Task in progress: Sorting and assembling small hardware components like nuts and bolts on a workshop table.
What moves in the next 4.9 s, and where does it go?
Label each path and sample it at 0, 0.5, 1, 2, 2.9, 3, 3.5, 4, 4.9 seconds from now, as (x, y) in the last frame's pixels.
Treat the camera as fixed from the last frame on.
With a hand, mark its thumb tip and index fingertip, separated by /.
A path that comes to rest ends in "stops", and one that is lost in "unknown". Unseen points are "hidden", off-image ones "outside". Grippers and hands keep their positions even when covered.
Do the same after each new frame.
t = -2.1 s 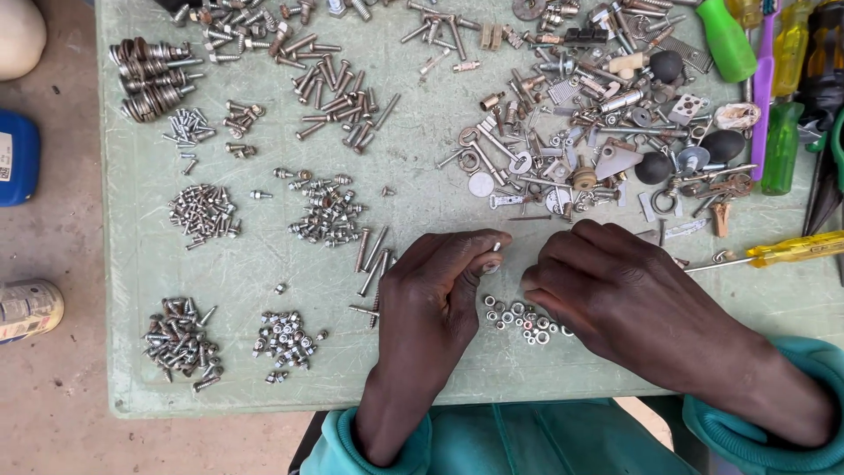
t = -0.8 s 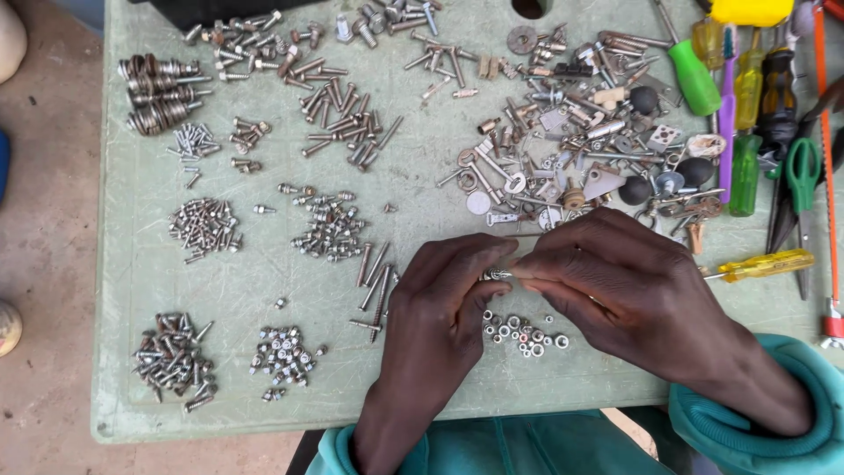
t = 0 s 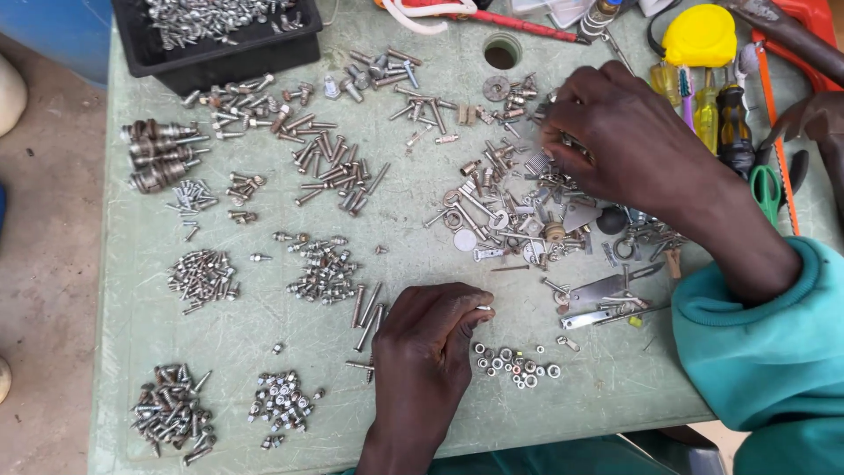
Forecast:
left hand: (474, 312)/(491, 302) (463, 316)/(488, 299) (466, 320)/(492, 296) (457, 331)/(485, 303) (481, 311)/(481, 284) (467, 314)/(480, 305) (456, 321)/(484, 296) (459, 319)/(485, 295) (465, 317)/(480, 299)
right hand: (556, 148)/(557, 141) (524, 118)/(511, 110) (522, 126)/(521, 122) (493, 304)/(468, 295) (494, 304)/(483, 291) (492, 319)/(480, 303) (525, 139)/(502, 133) (529, 165)/(531, 158) (499, 309)/(473, 293)

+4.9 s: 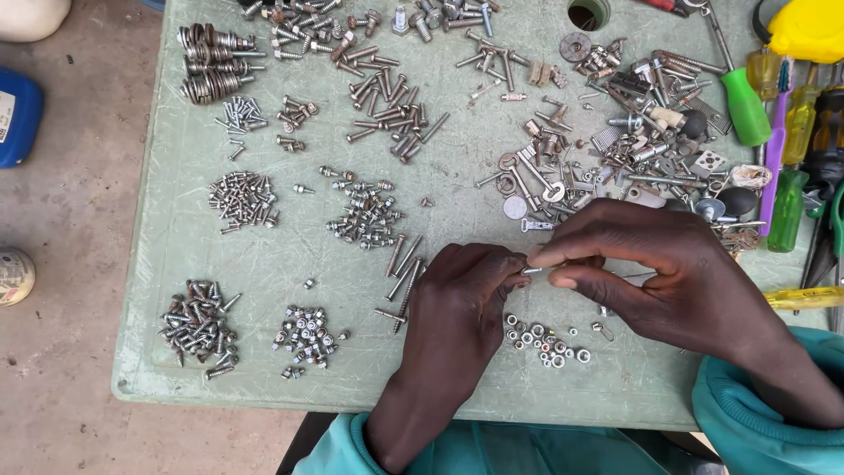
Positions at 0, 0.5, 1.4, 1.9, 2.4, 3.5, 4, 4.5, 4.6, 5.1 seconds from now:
thin bolt with stacked washers: (530, 270) (538, 275) (551, 289) (548, 294) (536, 288) (541, 285) (537, 282) (541, 275) stops
small round metal washer: hidden hidden hidden hidden hidden hidden (682, 141) (663, 168) (658, 175) (584, 206)
left hand: (504, 287)/(525, 270) (529, 287)/(545, 261) (533, 284)/(546, 286) (534, 282)/(542, 285) (531, 284)/(553, 287) (530, 283)/(560, 275) (505, 297)/(544, 275) (502, 307)/(531, 279) (501, 307)/(533, 274) (502, 307)/(536, 268)
right hand: (551, 281)/(526, 261) (565, 276)/(556, 262) (605, 279)/(592, 288) (593, 294)/(578, 288) (736, 149)/(714, 139) (668, 140)/(670, 111) (677, 148)/(684, 125) (664, 168)/(652, 161) (655, 178)/(650, 174) (593, 211)/(572, 187)

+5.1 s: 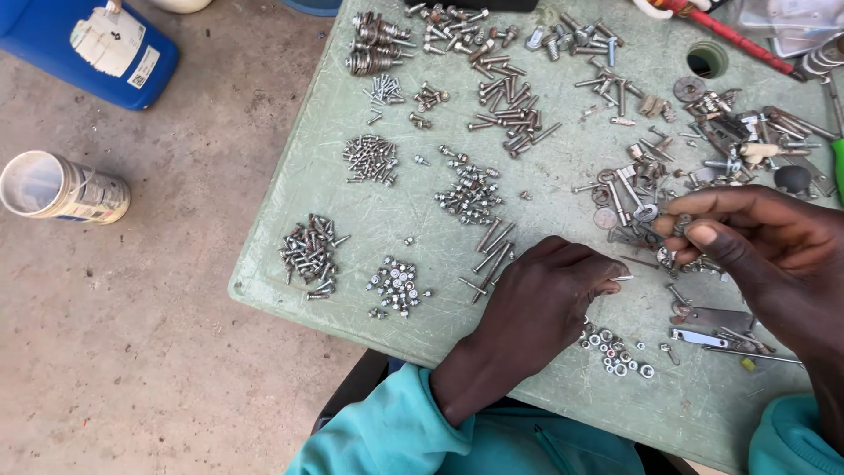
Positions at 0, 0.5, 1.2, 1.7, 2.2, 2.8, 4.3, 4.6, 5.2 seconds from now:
thin bolt with stacked washers: (621, 278) (623, 279) (622, 281) (622, 285) (625, 285) (630, 276) (620, 261) (608, 255) (612, 260)
small round metal washer: (683, 223) (612, 223) (605, 232) hidden hidden hidden hidden hidden hidden
left hand: (575, 305)/(620, 272) (583, 301)/(617, 274) (589, 297)/(623, 273) (594, 295)/(626, 279) (588, 297)/(632, 280) (628, 271)/(642, 276) (621, 261)/(633, 257) (601, 256)/(632, 246) (610, 257)/(632, 250)
right hand: (693, 228)/(673, 204) (631, 235)/(610, 207) (617, 238)/(601, 210) (586, 216)/(576, 182) (808, 208)/(791, 195) (826, 207)/(815, 196) (790, 222)/(789, 207) (709, 269)/(695, 231) (756, 237)/(726, 222)

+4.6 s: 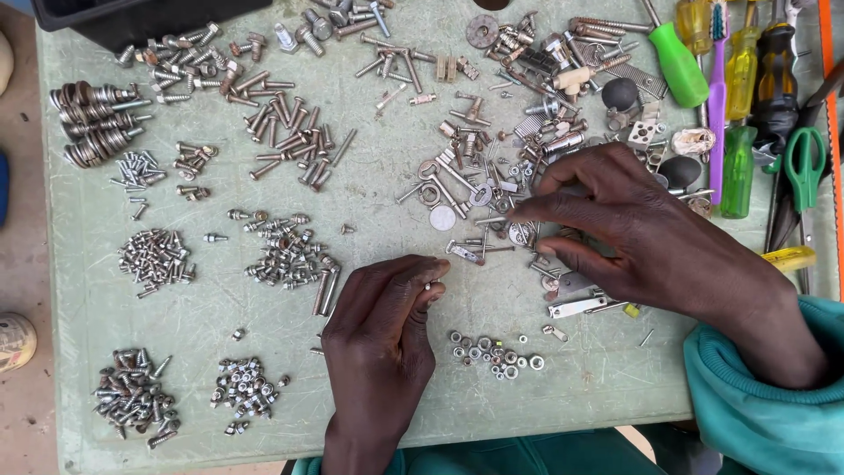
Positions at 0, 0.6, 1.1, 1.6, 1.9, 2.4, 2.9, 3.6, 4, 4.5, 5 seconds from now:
right hand: (542, 251)/(514, 215) (574, 201)/(541, 196) (523, 256)/(504, 234) (576, 218)/(552, 198) (566, 263)/(542, 231) (581, 228)/(586, 222) (572, 240)/(563, 214) (530, 164)/(508, 149) (503, 155)/(500, 139) (566, 116)/(570, 141) (537, 184)/(524, 166)

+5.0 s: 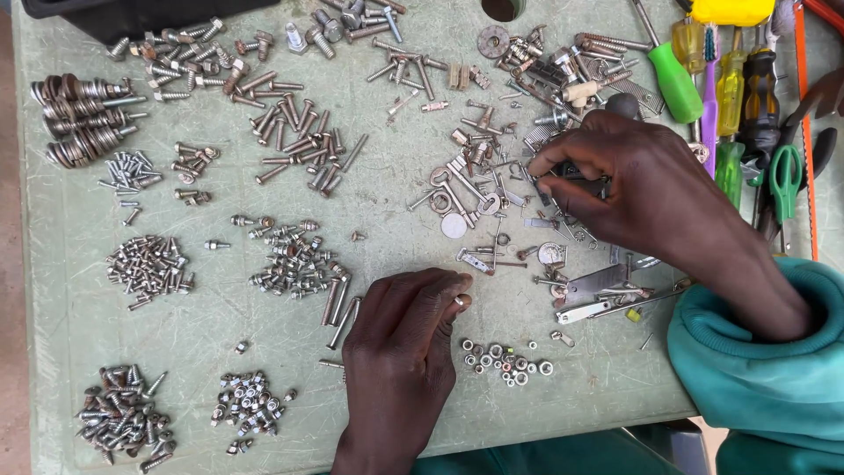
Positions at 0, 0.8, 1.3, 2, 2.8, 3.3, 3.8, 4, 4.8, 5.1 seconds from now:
thin bolt with stacked washers: (459, 300) (458, 297) (456, 298) (389, 282) (370, 296) (417, 295) (443, 298) stops
small dark flat washer: hidden hidden (477, 330) (453, 315) (466, 328) hidden hidden hidden hidden hidden
left hand: (453, 301)/(468, 284) (453, 300)/(466, 284) (442, 306)/(464, 285) (394, 279)/(413, 271) (373, 293)/(392, 282) (423, 298)/(429, 289) (438, 303)/(447, 288) stops
right hand: (548, 190)/(535, 173) (519, 359)/(499, 331) (552, 350)/(492, 321) (486, 332)/(457, 314) (520, 350)/(467, 352) (471, 344)/(473, 322) (546, 159)/(470, 139) (532, 145)/(459, 142) (478, 158)/(470, 152) (479, 151)/(434, 133)

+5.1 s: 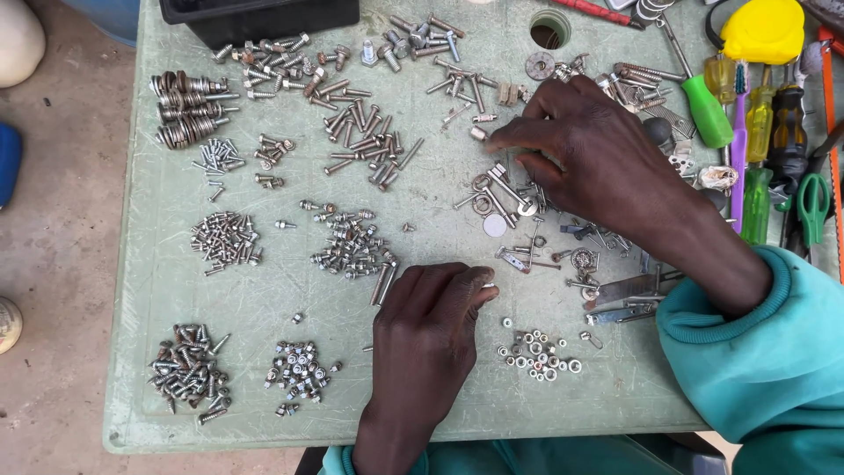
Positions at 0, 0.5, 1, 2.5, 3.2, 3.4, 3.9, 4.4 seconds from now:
thin bolt with stacked washers: (488, 286) (488, 284) (500, 293) (514, 294) (509, 301) (509, 299) (512, 298) (518, 298)
left hand: (485, 292)/(489, 275) (486, 289)/(491, 275) (497, 303)/(502, 291) (519, 298)/(517, 272) (512, 295)/(522, 292) (515, 293)/(524, 286) (515, 293)/(528, 286) (525, 292)/(533, 287)
right hand: (524, 159)/(485, 140) (489, 146)/(493, 137) (549, 280)/(531, 271) (507, 308)/(534, 288) (655, 188)/(638, 176) (687, 178)/(642, 150) (713, 207)/(637, 194) (653, 222)/(608, 201)

